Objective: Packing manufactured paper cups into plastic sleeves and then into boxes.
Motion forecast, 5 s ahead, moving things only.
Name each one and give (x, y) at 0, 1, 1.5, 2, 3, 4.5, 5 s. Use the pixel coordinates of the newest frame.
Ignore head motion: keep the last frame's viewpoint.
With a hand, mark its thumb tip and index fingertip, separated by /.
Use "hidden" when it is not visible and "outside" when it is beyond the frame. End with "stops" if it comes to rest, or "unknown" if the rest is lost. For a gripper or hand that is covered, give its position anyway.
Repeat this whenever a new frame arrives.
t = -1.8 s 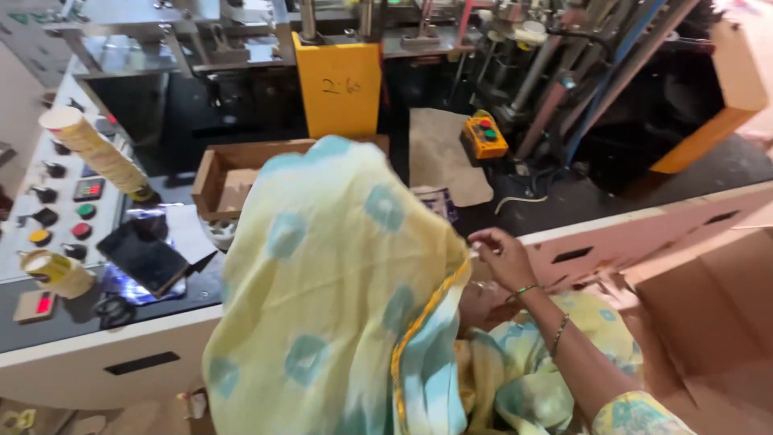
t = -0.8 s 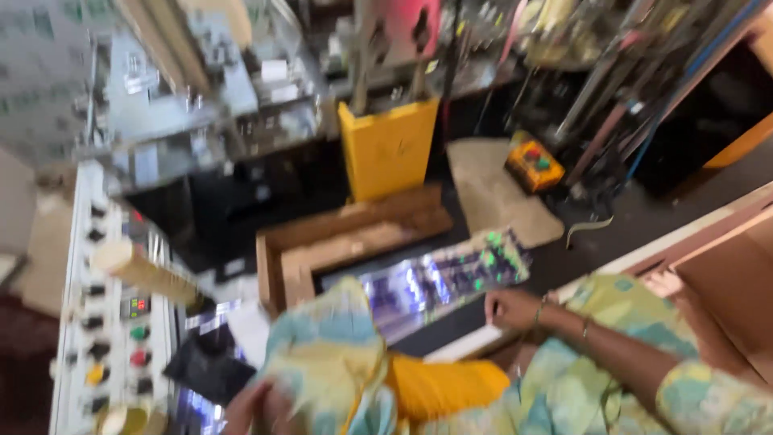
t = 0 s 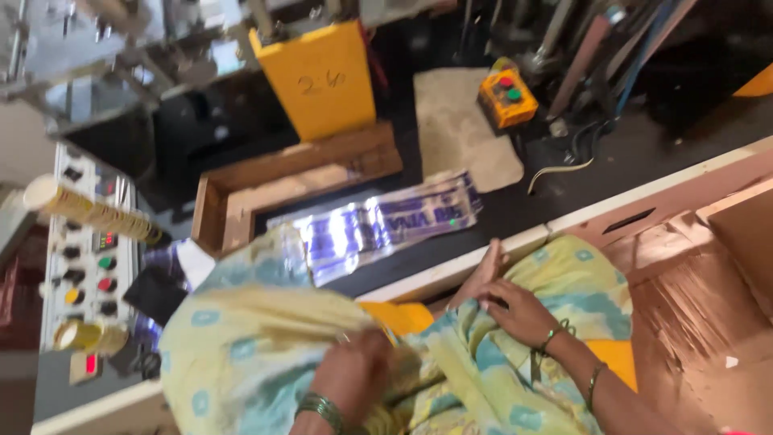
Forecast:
long stack of yellow paper cups: hidden outside hidden hidden (258, 166) (254, 160) (254, 160)
left hand: (372, 360)/(375, 345) (380, 218)/(378, 210) unknown
right hand: (484, 306)/(481, 297) outside outside unknown

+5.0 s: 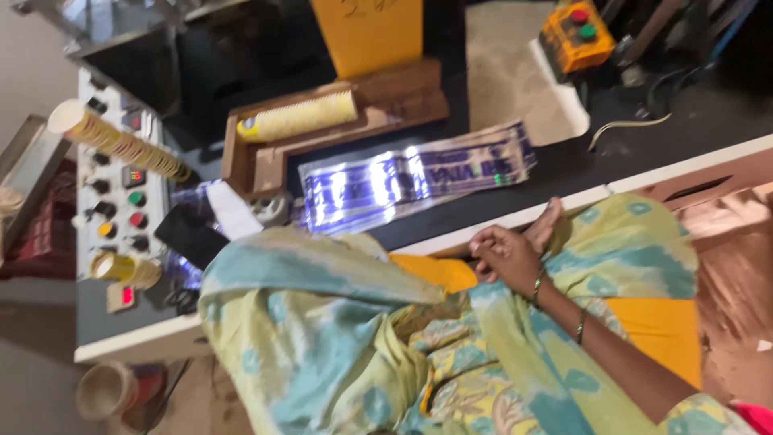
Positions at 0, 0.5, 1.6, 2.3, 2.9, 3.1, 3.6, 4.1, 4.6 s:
clear plastic sleeve with purple print: (414, 176) (414, 176) (417, 177) (433, 155) (408, 178) (378, 139) (477, 189) (474, 180) (474, 161)
right hand: (476, 249)/(475, 245) (483, 253)/(482, 250) (481, 257)/(482, 255) (476, 226)/(474, 204) (470, 202)/(492, 165) (470, 203)/(491, 161) (481, 198)/(536, 149) (553, 162)/(557, 158) (570, 160)/(595, 147)

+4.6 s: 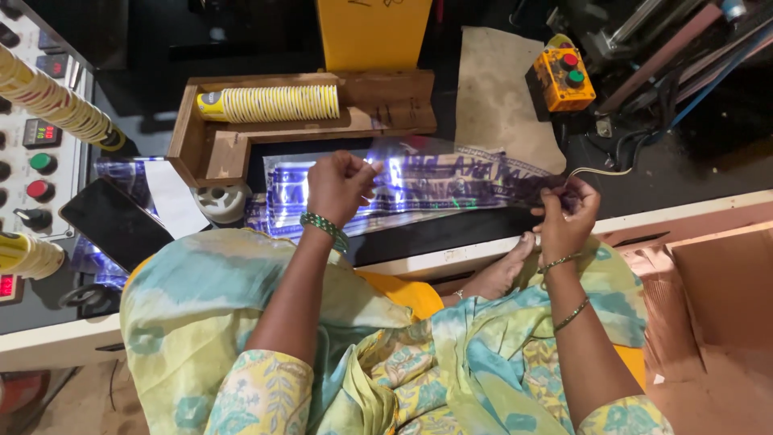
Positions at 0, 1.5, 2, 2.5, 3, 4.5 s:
clear plastic sleeve with purple print: (459, 179) (446, 189) (506, 240) (505, 251) (508, 251) (466, 221)
left hand: (378, 163)/(368, 173) (387, 174)/(380, 185) (450, 247)/(429, 239) (444, 233)/(444, 230) (446, 222)/(443, 217) (449, 200)/(418, 154)
right hand: (546, 190)/(569, 181) (473, 215)/(477, 203) (456, 233)/(457, 231) (464, 235)/(460, 242) (449, 241)/(459, 239) (484, 203)/(487, 200)

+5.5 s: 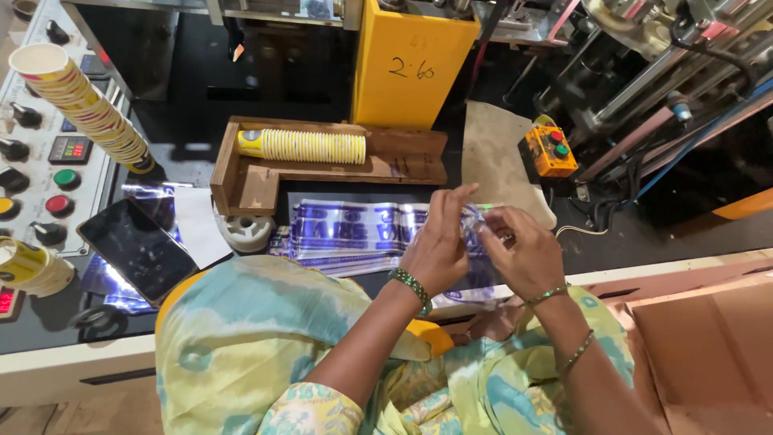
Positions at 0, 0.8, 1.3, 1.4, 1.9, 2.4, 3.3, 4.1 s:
stack of yellow paper cups: hidden hidden outside outside outside outside (559, 96) (414, 138)
clear plastic sleeve with purple print: (473, 256) (471, 279) (422, 255) (429, 250) (455, 253) (459, 244) (450, 271) (459, 299)
left hand: (455, 238)/(471, 182) (474, 233)/(474, 225) (417, 197)/(413, 205) (412, 186)/(407, 197) (440, 205)/(438, 212) (451, 233)/(447, 235) (457, 220)/(451, 226) (458, 266)/(453, 264)
right hand: (486, 230)/(491, 218) (488, 228)/(489, 237) (433, 299)/(447, 298) (435, 292)/(445, 294) (641, 0)/outside outside (517, 127)/(522, 126) (435, 167)/(433, 160)

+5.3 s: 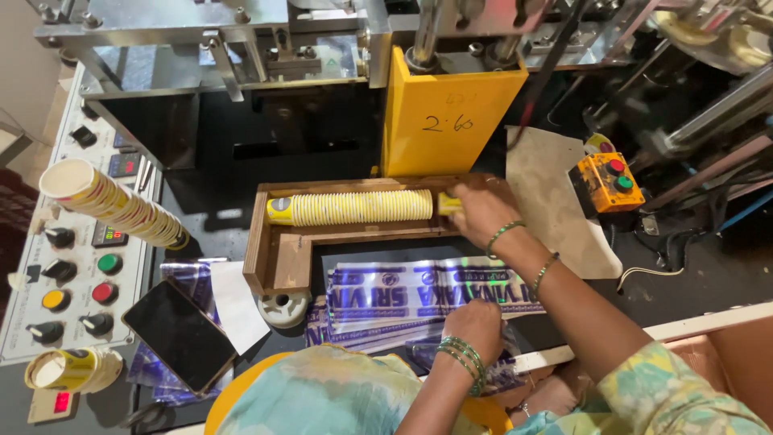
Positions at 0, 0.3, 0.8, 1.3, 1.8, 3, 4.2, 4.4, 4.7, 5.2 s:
long stack of yellow paper cups: (348, 208) (348, 208) (337, 215) (308, 215) (527, 352) outside outside outside outside outside
short stack of yellow paper cups: (452, 203) (485, 200) (475, 196) stops
clear plastic sleeve with purple print: (483, 360) (485, 363) (453, 362) (426, 350) (456, 346) (578, 312) (563, 419) (616, 409) outside (690, 407)
left hand: (500, 326)/(490, 321) (503, 326)/(491, 324) (506, 331)/(497, 329) (514, 315)/(518, 283) (492, 288)/(484, 277) (630, 382)/(639, 363) outside outside outside (685, 403)/(665, 372)
right hand: (449, 216)/(451, 197) (442, 206)/(433, 198) (402, 239)/(398, 199) (280, 174)/(263, 204) (505, 257)/(448, 260) (605, 431)/(577, 372) outside/(618, 401) outside/(634, 398) (744, 423)/(740, 404) outside

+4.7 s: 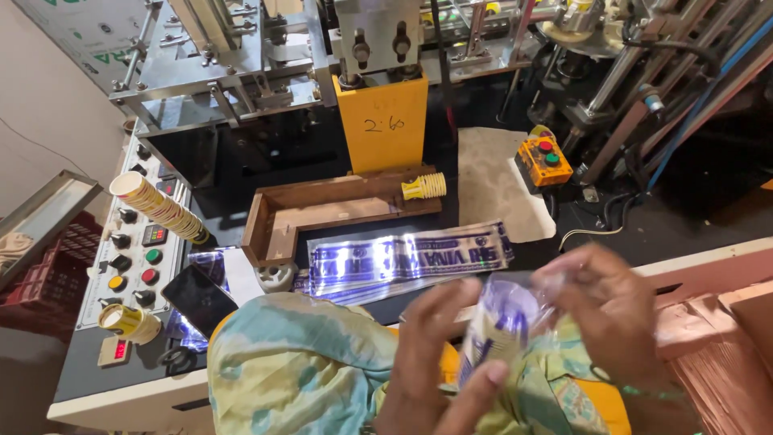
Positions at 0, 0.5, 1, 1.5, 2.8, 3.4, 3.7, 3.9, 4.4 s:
long stack of yellow paper cups: (493, 338) (488, 280) (491, 290) (530, 269) (436, 284) (414, 278) (413, 288) (413, 288) (416, 281)
clear plastic sleeve with purple print: (495, 332) (491, 272) (491, 290) (530, 269) (436, 280) (414, 278) (413, 288) (413, 288) (416, 281)
left hand: (515, 383)/(485, 309) (498, 275)/(483, 257) (467, 224)/(477, 218) (412, 195)/(415, 190) (435, 242)/(432, 223) (411, 224)/(408, 199) (427, 225)/(424, 208) (432, 230)/(432, 219) (438, 237)/(444, 228)
right hand: (550, 292)/(545, 279) (528, 300)/(518, 290) (529, 204)/(522, 197) (448, 226)/(446, 221) (456, 219)/(462, 192) (450, 227)/(458, 215) (454, 222)/(450, 203) (453, 225)/(452, 207) (531, 179)/(523, 177)

